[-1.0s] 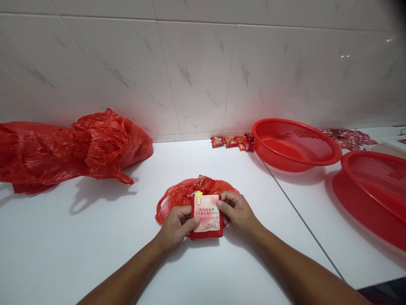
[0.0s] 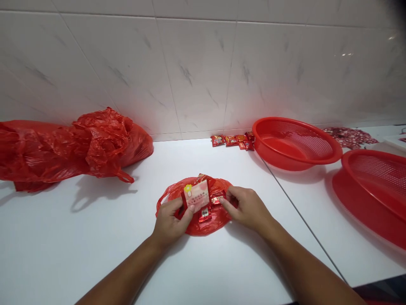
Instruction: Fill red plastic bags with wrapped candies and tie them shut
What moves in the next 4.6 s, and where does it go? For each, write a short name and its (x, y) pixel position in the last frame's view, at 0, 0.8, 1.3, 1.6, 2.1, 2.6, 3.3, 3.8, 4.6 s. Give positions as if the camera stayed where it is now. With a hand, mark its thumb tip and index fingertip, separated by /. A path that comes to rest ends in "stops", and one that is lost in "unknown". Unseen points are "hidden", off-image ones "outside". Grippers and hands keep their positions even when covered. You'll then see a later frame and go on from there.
red packet with card and yellow clip: (197, 197) (202, 212) (204, 209) (204, 210) (202, 216) (202, 218) (212, 209) (211, 207) (210, 198)
red plastic bag with candies and card: (198, 208) (204, 201) (206, 203) (204, 203) (203, 205) (208, 200) (210, 200) stops
left hand: (194, 206)/(196, 210) (188, 204)/(199, 199) (184, 204)/(196, 187) (199, 203)/(202, 188) (200, 209)/(202, 191) (192, 199)/(192, 192) (207, 219)/(208, 215) (209, 225)/(209, 222) (193, 196)/(193, 193)
right hand: (222, 201)/(232, 206) (230, 205)/(232, 207) (234, 198)/(229, 188) (232, 190)/(226, 185) (237, 179)/(240, 189) (243, 190)/(236, 181) (239, 192)/(248, 168) (235, 197)/(243, 173) (232, 201)/(242, 174)

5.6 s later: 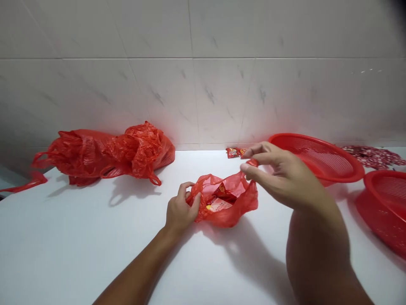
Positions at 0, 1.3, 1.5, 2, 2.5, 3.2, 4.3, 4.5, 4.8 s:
red plastic bag with candies and card: (223, 202) (256, 172) (253, 172) (264, 177) (262, 202) (264, 195) (262, 190) (261, 187) (261, 183)
left hand: (198, 194)/(194, 188) (229, 132)/(214, 117) (224, 134)/(213, 121) (238, 139)/(230, 128) (250, 154)/(253, 146) (245, 155)/(246, 151) (240, 152)/(238, 154) (241, 152)/(239, 156) (243, 155)/(241, 158)
right hand: (241, 166)/(250, 183) (290, 137)/(283, 148) (284, 136)/(277, 145) (264, 149)/(261, 135) (234, 176)/(236, 166) (245, 153)/(247, 173) (256, 138)/(245, 152) (255, 140)/(239, 149) (253, 142)/(241, 158)

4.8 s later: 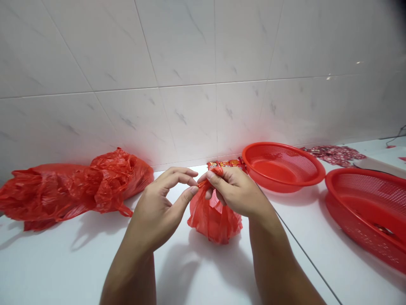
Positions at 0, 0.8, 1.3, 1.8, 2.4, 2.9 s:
red plastic bag with candies and card: (214, 213) (214, 222) (210, 222) (204, 221) (197, 219) (199, 197)
left hand: (196, 187)/(195, 189) (208, 196)/(211, 170) (204, 191)/(207, 173) (196, 175)/(209, 180) (193, 182)/(194, 190) (158, 171)/(156, 176)
right hand: (205, 173)/(197, 188) (203, 183)/(207, 201) (209, 197)/(198, 200) (216, 188)/(194, 192) (201, 184)/(193, 187) (230, 168)/(229, 181)

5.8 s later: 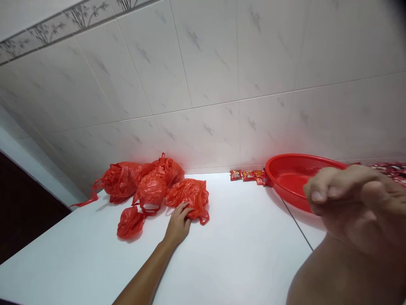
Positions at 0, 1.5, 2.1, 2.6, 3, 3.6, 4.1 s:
red plastic bag with candies and card: (130, 223) (130, 223) (169, 200) (192, 187) (196, 195) stops
red plastic bag: hidden (205, 196) (228, 193) (248, 213) (232, 234) (238, 201) (237, 202)
bunch of crumpled empty red bags: (188, 197) (206, 178) stops
left hand: (186, 218)/(192, 211) (192, 215)/(187, 198) unknown
right hand: (362, 185)/(331, 199) (220, 206)/(219, 201) (242, 179)/(235, 175) (259, 197)/(259, 177) (243, 222)/(231, 218) (272, 206)/(267, 195) (257, 210)/(256, 200)

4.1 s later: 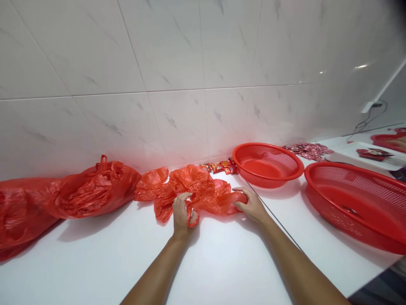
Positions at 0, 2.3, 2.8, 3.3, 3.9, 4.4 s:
red plastic bag: (216, 200) (211, 205) (224, 210) (219, 213) (220, 213) (227, 234)
left hand: (191, 208)/(191, 196) (207, 219)/(201, 208) (228, 229)/(213, 203) (212, 212)/(205, 211) (216, 217)/(210, 207) (225, 245)/(218, 230)
right hand: (235, 203)/(232, 193) (210, 236)/(207, 236) (226, 216)/(228, 205) (228, 227)/(229, 220) (229, 227)/(226, 205) (234, 263)/(229, 222)

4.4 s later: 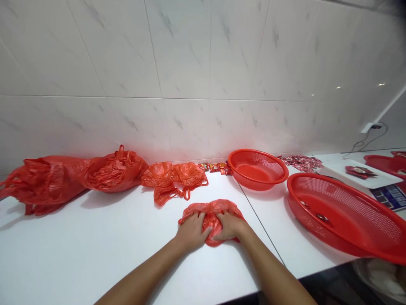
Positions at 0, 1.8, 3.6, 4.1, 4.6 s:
red plastic bag: (213, 220) (214, 248) (213, 250) (212, 242) (211, 234)
large red colander: (344, 216) (344, 213) (224, 210) (241, 205) (258, 199)
handful of wrapped candies: (320, 217) (316, 211) (219, 231) stops
left hand: (209, 227)/(205, 217) (201, 258)/(198, 224) (197, 244)/(192, 221) unknown
right hand: (214, 242)/(216, 212) (359, 238)/(352, 242) (246, 237)/(247, 237) unknown

